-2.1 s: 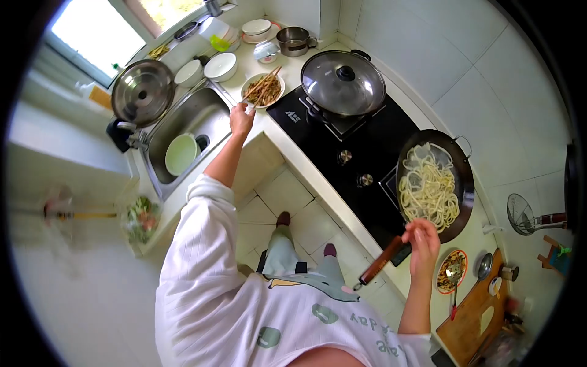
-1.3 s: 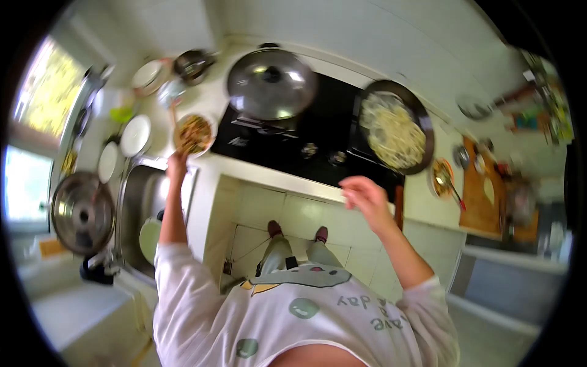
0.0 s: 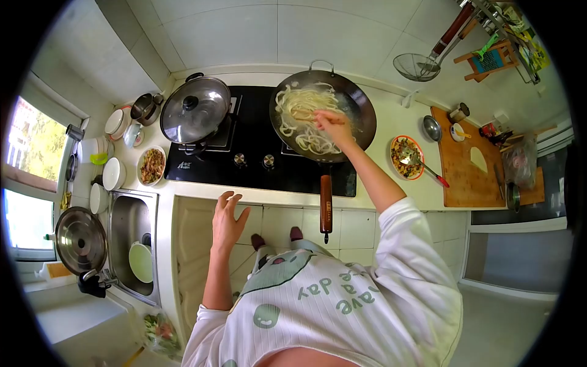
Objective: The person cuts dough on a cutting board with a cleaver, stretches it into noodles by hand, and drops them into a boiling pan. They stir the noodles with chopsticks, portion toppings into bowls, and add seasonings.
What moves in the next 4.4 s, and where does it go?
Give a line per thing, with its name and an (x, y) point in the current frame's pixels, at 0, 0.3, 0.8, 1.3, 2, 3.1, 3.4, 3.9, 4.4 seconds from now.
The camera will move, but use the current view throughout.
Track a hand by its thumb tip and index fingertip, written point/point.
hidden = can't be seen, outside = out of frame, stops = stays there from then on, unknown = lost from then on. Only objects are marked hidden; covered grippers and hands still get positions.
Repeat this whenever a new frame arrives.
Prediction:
wooden chopsticks: (314, 116) (333, 123) (375, 121) (324, 113) (352, 115) (308, 99) (201, 123) (124, 151) (117, 158)
left hand: (247, 209)/(238, 196) (253, 209)/(244, 197) (280, 206)/(275, 192) (331, 208)/(332, 198) (333, 211)/(334, 202) (213, 198)/(221, 191) (125, 204)/(130, 200) (111, 183)/(119, 184) (113, 186)/(116, 184)
right hand: (322, 115)/(319, 113) (339, 126)/(335, 120) (380, 117)/(378, 115) (335, 111)/(331, 110) (357, 119)/(354, 114) (326, 116)/(321, 106) (216, 132)/(210, 122) (124, 152)/(126, 147) (116, 159)/(118, 152)

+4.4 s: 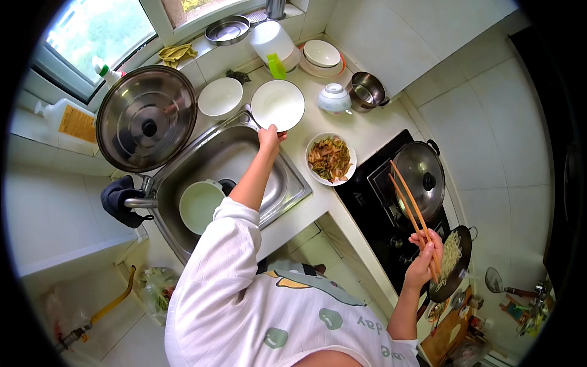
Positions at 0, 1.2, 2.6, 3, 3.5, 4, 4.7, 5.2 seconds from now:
wooden chopsticks: (415, 220) (421, 285) (399, 270) (387, 253) (361, 238) (377, 251) (391, 266) (389, 261)
white bowl of stir-fried meat and egg: (330, 160) (330, 160) (330, 160) (333, 162) (338, 191) (355, 202) (362, 208) (362, 210)
white serving bowl: (278, 106) (253, 163) (362, 200) stops
left hand: (275, 126)/(278, 127) (277, 189)/(295, 184) (325, 181)/(323, 183) (318, 177)/(317, 177) (308, 199)/(312, 199) (327, 202)/(327, 204) (336, 206)/(335, 208) (334, 208)/(334, 209)
right hand: (431, 244)/(430, 229) (427, 304)/(430, 292) (406, 283)/(404, 275) (393, 264)/(391, 258) (364, 245)/(366, 234) (371, 263)/(379, 254) (395, 274)/(395, 266) (389, 270)/(392, 263)

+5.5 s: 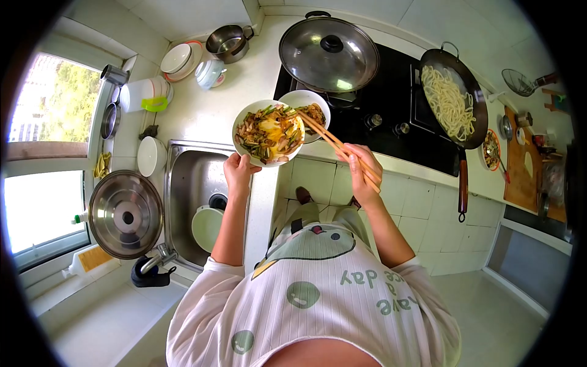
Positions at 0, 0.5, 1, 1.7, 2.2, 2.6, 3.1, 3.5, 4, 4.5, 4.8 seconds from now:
wooden chopsticks: (339, 150) (334, 148) (343, 147) (326, 145) (324, 141) (336, 150) (329, 153) (294, 147) (299, 153) (336, 146) (332, 144)
white bowl of stir-fried meat and egg: (269, 133) (267, 135) (263, 135) (237, 111) (237, 114) (237, 115) (237, 115) (232, 118) (250, 119) (254, 116) (242, 117)
left hand: (247, 155)/(252, 154) (246, 157)/(252, 156) (243, 158)/(249, 158) (234, 133)/(236, 134) (235, 136)/(238, 136) (282, 138)/(280, 130) (240, 135)/(244, 136) (232, 140)/(233, 139) (245, 148)/(245, 143) (247, 143)/(248, 139) (242, 143)/(243, 139)
right hand: (350, 155)/(345, 146) (346, 152)/(341, 144) (353, 153)/(349, 145) (330, 150)/(326, 141) (330, 149)/(327, 139) (340, 158)/(338, 149) (340, 157)/(334, 147) (304, 149)/(299, 141) (307, 162)/(302, 151) (347, 153)/(342, 145) (337, 153)/(335, 146)

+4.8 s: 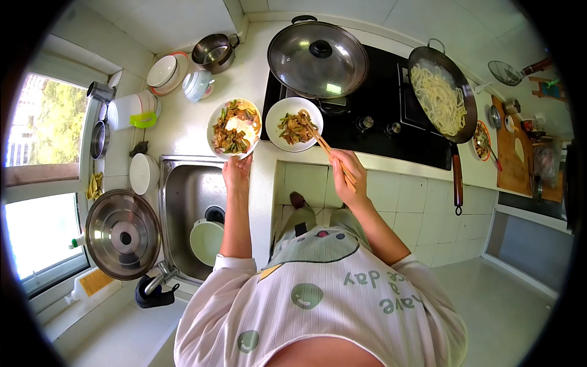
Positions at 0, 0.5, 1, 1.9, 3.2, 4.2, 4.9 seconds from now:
wooden chopsticks: (329, 152) (322, 159) (331, 160) (428, 251) (520, 180) (518, 152) (515, 151)
white serving bowl: (294, 124) (294, 124) (294, 124) (383, 210) (476, 159) stops
red-handled metal spatula: (492, 152) (492, 152) (492, 152) (492, 152) (492, 152) (495, 156) (511, 173)
left hand: (237, 155)/(237, 151) (232, 150)/(233, 148) (254, 148)/(258, 146) (367, 229)/(371, 212) (473, 173)/(468, 167) (509, 167)/(507, 168) (518, 191)/(516, 188)
right hand: (335, 161)/(332, 154) (328, 162)/(324, 156) (336, 169)/(335, 161) (426, 255)/(426, 250) (523, 182)/(520, 179) (524, 153)/(522, 150) (517, 149)/(514, 147)

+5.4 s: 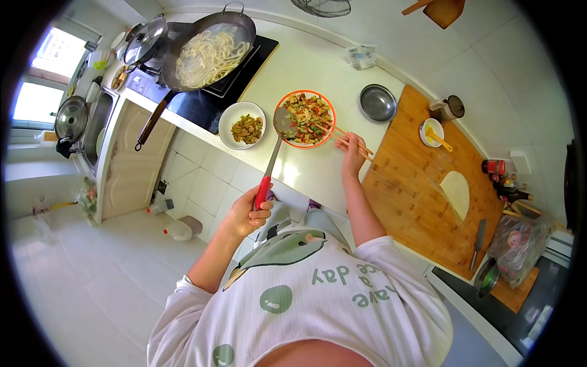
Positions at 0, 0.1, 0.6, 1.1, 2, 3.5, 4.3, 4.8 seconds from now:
wooden chopsticks: (343, 139) (342, 139) (333, 135) (342, 137) (350, 140) (268, 136) (250, 140) (267, 131)
red-handled metal spatula: (274, 156) (274, 156) (271, 156) (269, 157) (267, 166) (220, 173) stops
left hand: (259, 186)/(273, 185) (258, 186)/(271, 184) (252, 186)/(266, 184) (247, 189)/(260, 186) (241, 204)/(256, 201) (203, 214)/(216, 209) (197, 210)/(211, 204) (197, 216)/(211, 209)
right hand: (353, 135)/(348, 134) (351, 136)/(346, 135) (349, 140)/(344, 136) (364, 142)/(359, 139) (371, 140)/(365, 137) (295, 125)/(289, 124) (279, 130)/(273, 132) (300, 123)/(293, 123)

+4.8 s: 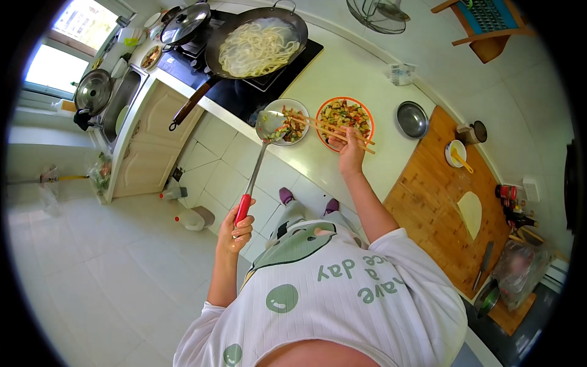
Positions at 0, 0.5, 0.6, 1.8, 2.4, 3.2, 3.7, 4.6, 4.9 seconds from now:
wooden chopsticks: (328, 131) (382, 139) (387, 143) (332, 143) (303, 134) (281, 128) stops
red-handled metal spatula: (258, 165) (313, 159) (323, 156) (360, 155) stops
plastic seasoning packet: (401, 74) (401, 74) (401, 74) (401, 74) (401, 74) (403, 77) (402, 71) (314, 117) (314, 118)
left hand: (237, 206)/(252, 201) (300, 196)/(309, 191) (315, 196)/(315, 188) (284, 155)/(277, 154) (276, 137)/(268, 130) (273, 124)/(280, 131) (282, 116)/(285, 110) (297, 122)/(297, 112) (298, 123)/(294, 109)
right hand: (352, 129)/(344, 127) (407, 144)/(400, 141) (410, 146)/(404, 143) (344, 150)/(342, 148) (300, 144)/(297, 136) (411, 86)/(419, 78) (407, 73)/(409, 75) (308, 107)/(315, 109) (312, 111)/(319, 113)

